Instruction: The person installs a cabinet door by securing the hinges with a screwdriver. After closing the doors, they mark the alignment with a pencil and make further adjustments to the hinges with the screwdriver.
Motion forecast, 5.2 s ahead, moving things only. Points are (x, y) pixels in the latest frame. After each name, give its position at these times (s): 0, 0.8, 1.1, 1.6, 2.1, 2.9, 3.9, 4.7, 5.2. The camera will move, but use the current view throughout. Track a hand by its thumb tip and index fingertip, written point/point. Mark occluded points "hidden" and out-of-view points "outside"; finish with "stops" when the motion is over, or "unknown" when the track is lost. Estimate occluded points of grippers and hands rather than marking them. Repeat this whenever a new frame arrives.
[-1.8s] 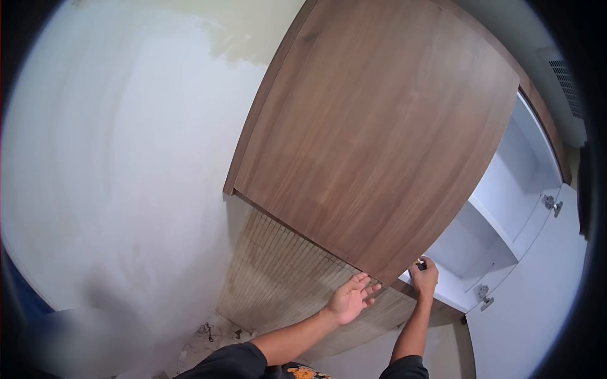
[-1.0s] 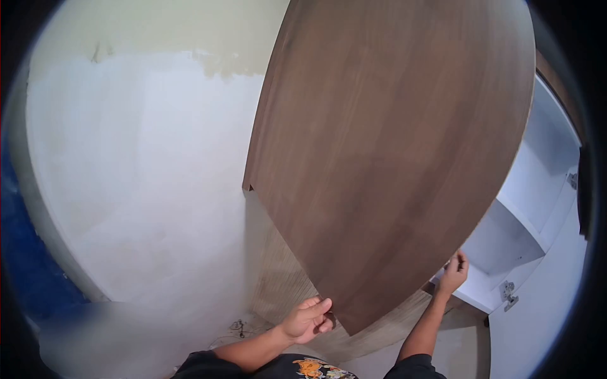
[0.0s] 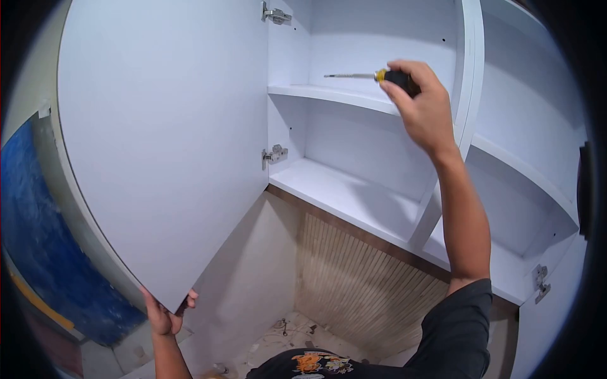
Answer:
wood-grain cabinet door: (166, 118) (168, 109) (169, 111) (166, 113) (169, 114) (173, 123) (167, 142) stops
black and yellow screwdriver: (379, 76) (330, 8) (317, 7) (313, 6) (315, 8) (319, 9) (292, 159) (310, 170) (310, 170)
left hand: (141, 287)/(179, 277) (137, 259)/(132, 248) (136, 259)/(134, 247) (137, 258)/(135, 247) (136, 260)/(134, 250) (136, 266)/(131, 258) (134, 256)/(134, 247) stops
right hand: (391, 84)/(393, 68) (338, 8)/outside (324, 7)/outside (321, 6)/outside (321, 1)/(324, 6) outside (295, 168)/(302, 155) (313, 177)/(320, 170) (313, 176)/(319, 170)

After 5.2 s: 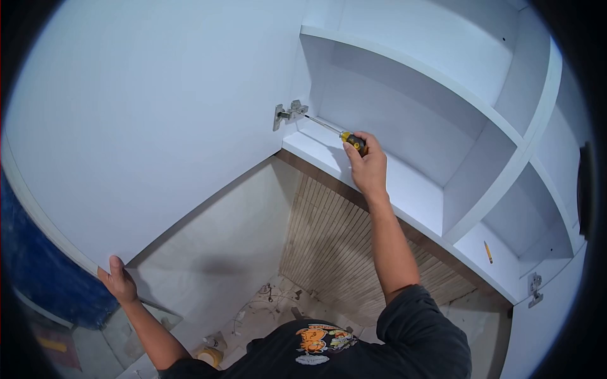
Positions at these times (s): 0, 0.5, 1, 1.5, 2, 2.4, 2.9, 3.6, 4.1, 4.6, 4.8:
wood-grain cabinet door: (152, 90) (158, 98) (152, 94) (148, 69) (144, 63) (144, 85) (392, 108) (418, 103) (419, 90) (414, 81) (417, 77)
black and yellow screwdriver: (344, 135) (345, 134) (345, 135) (345, 137) (350, 139) (499, 206) (552, 268) (549, 201) (553, 186) (555, 190) (557, 191)
left hand: (110, 258)/(109, 244) (109, 260)/(108, 245) (107, 256)/(110, 246) (108, 255)/(108, 241) (107, 251)/(107, 238) (162, 349)/(165, 321) (387, 310)/(396, 289) (278, 269)/(283, 265) (136, 257)/(134, 250) (142, 256)/(135, 246) (141, 260)/(134, 251)
right hand: (349, 145)/(355, 137) (352, 131)/(352, 142) (354, 129)/(352, 138) (345, 141)/(355, 139) (356, 132)/(353, 140) (505, 216)/(496, 193) (550, 265)/(554, 246) (540, 182)/(545, 168) (545, 167)/(542, 160) (550, 165)/(543, 159) (551, 165)/(545, 161)

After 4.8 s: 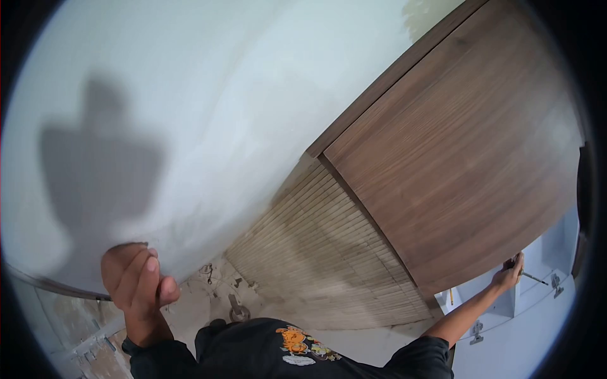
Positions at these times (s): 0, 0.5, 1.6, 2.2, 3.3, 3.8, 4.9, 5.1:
wood-grain cabinet door: (465, 152) (476, 148) (476, 148) (476, 148) (476, 148) (479, 134) (439, 166) (389, 93)
left hand: (168, 280)/(153, 261) (153, 292)/(145, 277) (153, 314)/(139, 292) (152, 308)/(143, 289) (317, 312)/(317, 300) (467, 295)/(490, 280) (458, 369)/(497, 369) unknown

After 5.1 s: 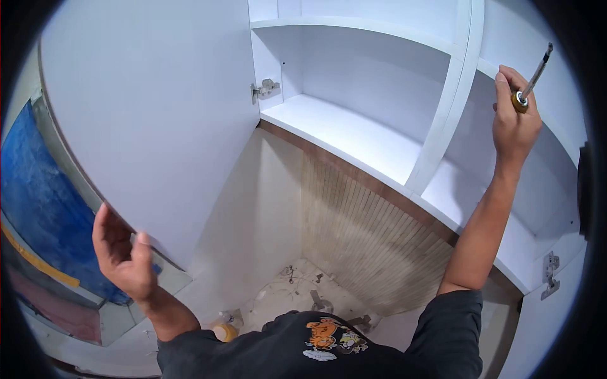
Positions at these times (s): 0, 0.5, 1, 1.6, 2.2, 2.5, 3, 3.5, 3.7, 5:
wood-grain cabinet door: (156, 99) (148, 64) (146, 63) (340, 27) (339, 15) (339, 13) (336, 17) (340, 35) (319, 45) (151, 73)
left hand: (137, 234)/(104, 204) (105, 184)/(100, 176) (125, 245)/(128, 220) (392, 214)/(404, 179) (408, 199)/(421, 173) (424, 180)/(430, 145) (436, 171)/(434, 126) (419, 169)/(427, 128) (364, 206)/(358, 154) (120, 209)/(120, 205)

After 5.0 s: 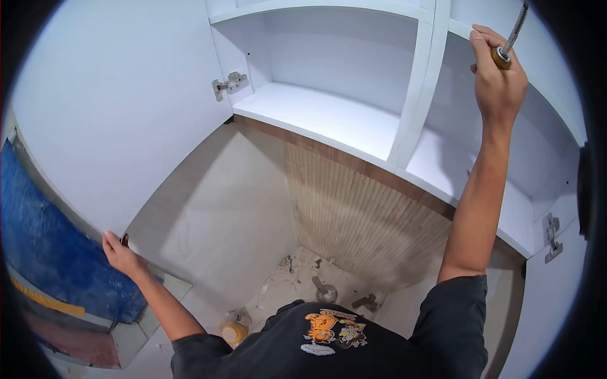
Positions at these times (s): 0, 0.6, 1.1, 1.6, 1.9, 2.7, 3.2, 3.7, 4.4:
wood-grain cabinet door: (114, 90) (193, 77) (311, 37) (321, 47) stops
wood-grain cabinet door: (555, 275) (555, 275) (555, 275) hidden hidden hidden hidden (561, 116) (550, 96)
black and yellow screwdriver: (503, 55) (543, 164) (490, 316) outside outside outside outside (389, 281) (397, 250)
short orange pencil: hidden (479, 183) (479, 183) (479, 183) (480, 194) (407, 278) (375, 281) (347, 228) (322, 184)
left hand: (107, 233)/(107, 229) (263, 249)/(261, 235) (360, 207)/(364, 197) (472, 206)/(481, 202) (474, 189)/(477, 191) (410, 279)/(416, 280) (390, 299)/(399, 300) (323, 182)/(332, 187) (330, 164)/(336, 161)
right hand: (478, 35)/(474, 32) (521, 129)/(519, 118) (485, 297)/(489, 292) (487, 375)/(497, 374) unknown

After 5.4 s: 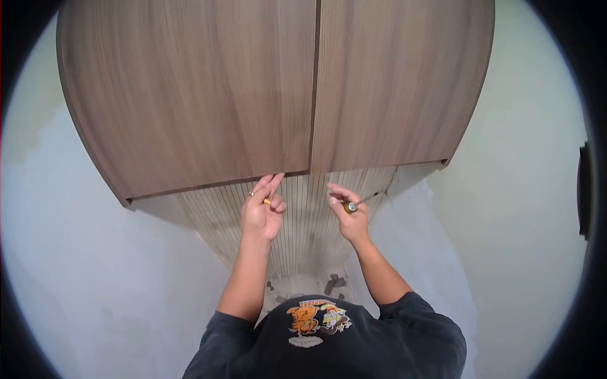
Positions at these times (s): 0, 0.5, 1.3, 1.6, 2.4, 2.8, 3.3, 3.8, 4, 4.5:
wood-grain cabinet door: (190, 81) (190, 81) (185, 78) (197, 63) (182, 50) (184, 29) (175, 19) (174, 31) (178, 39) (182, 31)
wood-grain cabinet door: (398, 71) (398, 71) (394, 86) (393, 44) stops
black and yellow screwdriver: (352, 207) (333, 198) (335, 202) (336, 198) (338, 200) (336, 205) (340, 205) (346, 243) (348, 261) (356, 262)
short orange pencil: (265, 201) (265, 198) (270, 210) (275, 214) (279, 199) (284, 198) (290, 197) (295, 193) (293, 195) hidden
left hand: (267, 187)/(271, 175) (270, 184)/(274, 173) (271, 200)/(275, 186) (273, 203)/(279, 189) (278, 186)/(283, 183) (291, 179)/(298, 181) (286, 177)/(288, 184) (287, 175)/(284, 191) (283, 175)/(285, 189) (285, 166)/(286, 182)
right hand: (333, 201)/(332, 193) (315, 193)/(312, 182) (320, 197)/(319, 187) (320, 193)/(318, 183) (322, 196)/(320, 185) (319, 200)/(318, 189) (320, 203)/(318, 193) (330, 248)/(327, 242) (334, 268)/(330, 262) (342, 269)/(338, 264)

